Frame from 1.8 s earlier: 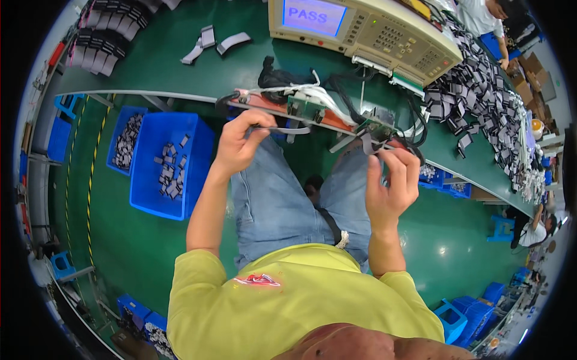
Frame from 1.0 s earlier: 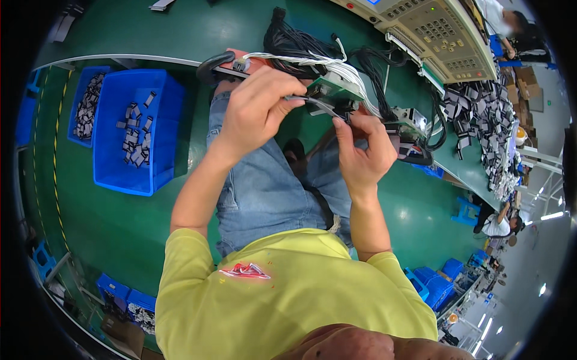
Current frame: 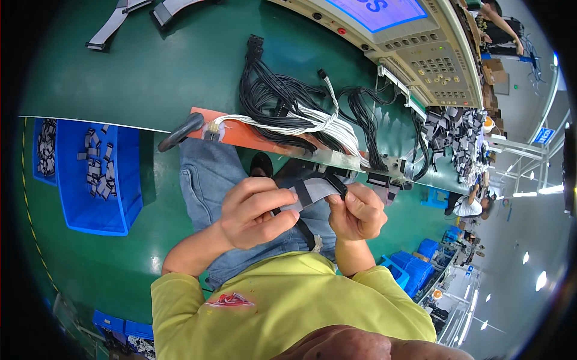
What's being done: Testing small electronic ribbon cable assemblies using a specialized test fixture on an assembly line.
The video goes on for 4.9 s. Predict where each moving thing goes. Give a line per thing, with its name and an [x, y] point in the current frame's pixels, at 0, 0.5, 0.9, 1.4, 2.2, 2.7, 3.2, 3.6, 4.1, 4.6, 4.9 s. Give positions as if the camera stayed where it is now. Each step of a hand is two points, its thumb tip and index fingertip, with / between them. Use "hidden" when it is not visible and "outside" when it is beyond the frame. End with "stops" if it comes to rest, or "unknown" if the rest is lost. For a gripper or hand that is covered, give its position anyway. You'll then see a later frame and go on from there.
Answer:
grey ribbon cable with black connectors: [309, 191] [309, 187] [310, 184] [311, 208] [254, 161] [265, 174] [341, 217] [348, 214] [360, 182] [365, 169] [357, 212]
left hand: [290, 211]/[299, 214] [290, 204]/[297, 205] [291, 205]/[296, 201] [287, 212]/[285, 212] [249, 167]/[248, 160] [259, 170]/[258, 166] [324, 218]/[327, 210] [334, 216]/[338, 209] [344, 187]/[346, 178] [345, 168]/[354, 154] [349, 208]/[356, 201]
right hand: [320, 192]/[348, 197] [320, 189]/[350, 193] [323, 182]/[349, 191] [321, 220]/[352, 216] [315, 270]/[328, 267] [435, 171]/[457, 167] [348, 228]/[354, 217] [353, 226]/[364, 211] [366, 188]/[370, 179] [375, 175]/[387, 171] [376, 220]/[399, 210]

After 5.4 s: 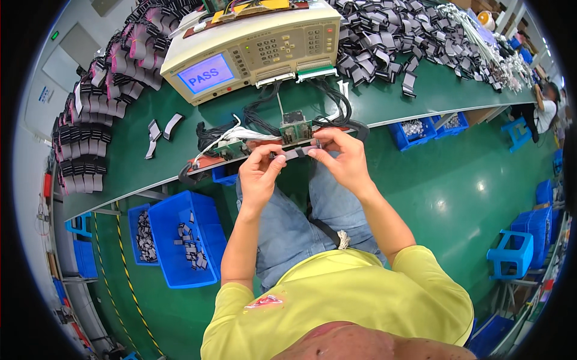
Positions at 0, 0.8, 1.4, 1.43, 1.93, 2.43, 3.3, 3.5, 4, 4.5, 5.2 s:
grey ribbon cable with black connectors: [297, 152] [289, 144] [288, 164] [289, 161] [287, 147] [288, 146] [289, 148] [290, 148] [292, 140] [299, 148] [297, 146]
left hand: [283, 161]/[277, 143] [280, 155]/[271, 144] [289, 165]/[285, 154] [291, 162]/[286, 151] [286, 151]/[282, 145] [288, 149]/[284, 146] [291, 150]/[285, 148] [292, 150]/[286, 148] [289, 147]/[284, 147] [179, 128]/[172, 115] [192, 117]/[189, 117]
right hand: [310, 153]/[315, 140] [307, 139]/[317, 134] [290, 170]/[297, 158] [289, 169]/[297, 158] [289, 146]/[295, 146] [291, 145]/[295, 145] [292, 146]/[298, 148] [291, 146]/[297, 147] [291, 142]/[301, 137] [307, 154]/[312, 139] [296, 158]/[309, 154]

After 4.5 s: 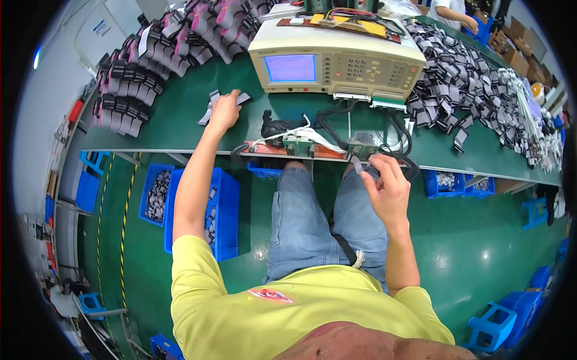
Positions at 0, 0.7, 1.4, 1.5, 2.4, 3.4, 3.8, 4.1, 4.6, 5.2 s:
grey ribbon cable with black connectors: [241, 98] [245, 96] [244, 97] [245, 96] [232, 109] [359, 209] [355, 205] [354, 174] [351, 162] [350, 160]
left hand: [239, 106]/[236, 91] [257, 101]/[253, 99] [255, 101]/[251, 101] [256, 99]/[252, 100] [241, 111]/[239, 114] [344, 217]/[348, 208] [340, 206]/[340, 197] [341, 175]/[334, 170] [335, 163]/[329, 151] [336, 166]/[331, 152]
right hand: [363, 173]/[373, 161] [350, 173]/[363, 173] [347, 170]/[360, 173] [349, 169]/[361, 172] [399, 165]/[408, 150] [354, 217]/[361, 204] [360, 209]/[366, 201] [369, 181]/[375, 173] [368, 162]/[376, 157] [367, 157]/[377, 155]

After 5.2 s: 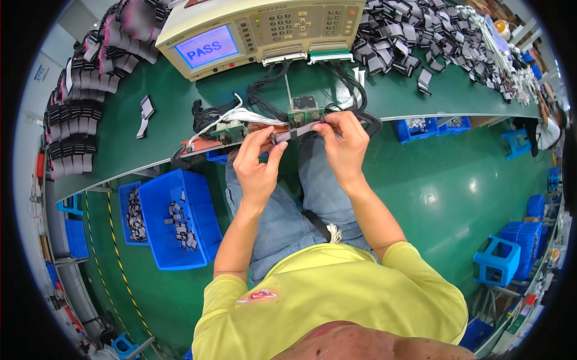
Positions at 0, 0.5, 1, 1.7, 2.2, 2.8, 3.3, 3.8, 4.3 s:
grey ribbon cable with black connectors: [297, 132] [296, 144] [291, 131] [292, 128] [304, 137] [305, 134] [300, 133] hidden hidden
grey ribbon cable with black connectors: [143, 127] [143, 127] [143, 127] [143, 127] [144, 127] [148, 107] [179, 109] [182, 109] [169, 126]
left hand: [283, 144]/[273, 129] [294, 152]/[292, 137] [291, 139]/[287, 126] [289, 136]/[285, 127] [147, 131]/[137, 131] [141, 118]/[146, 121] [170, 114]/[168, 114] [168, 115]/[166, 115] [149, 131]/[157, 129]
right hand: [317, 124]/[328, 120] [295, 150]/[302, 143] [293, 131]/[301, 130] [292, 128]/[304, 128] [311, 141]/[318, 136] [312, 140]/[318, 134] [297, 143]/[310, 137] [307, 216]/[331, 218] [363, 92]/[379, 70]

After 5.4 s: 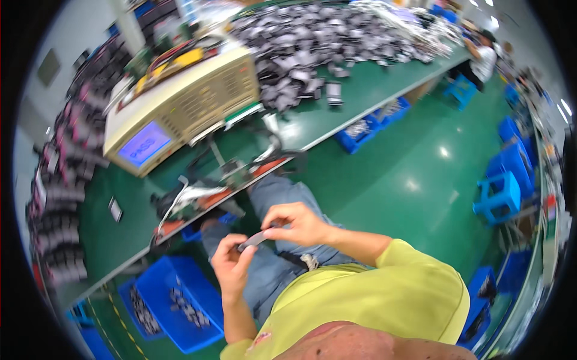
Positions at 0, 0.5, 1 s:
left hand: [252, 250]/[243, 239] [268, 244]/[258, 235] [253, 244]/[244, 239]
right hand: [266, 236]/[265, 230] [269, 239]/[267, 230] [273, 228]/[275, 218]

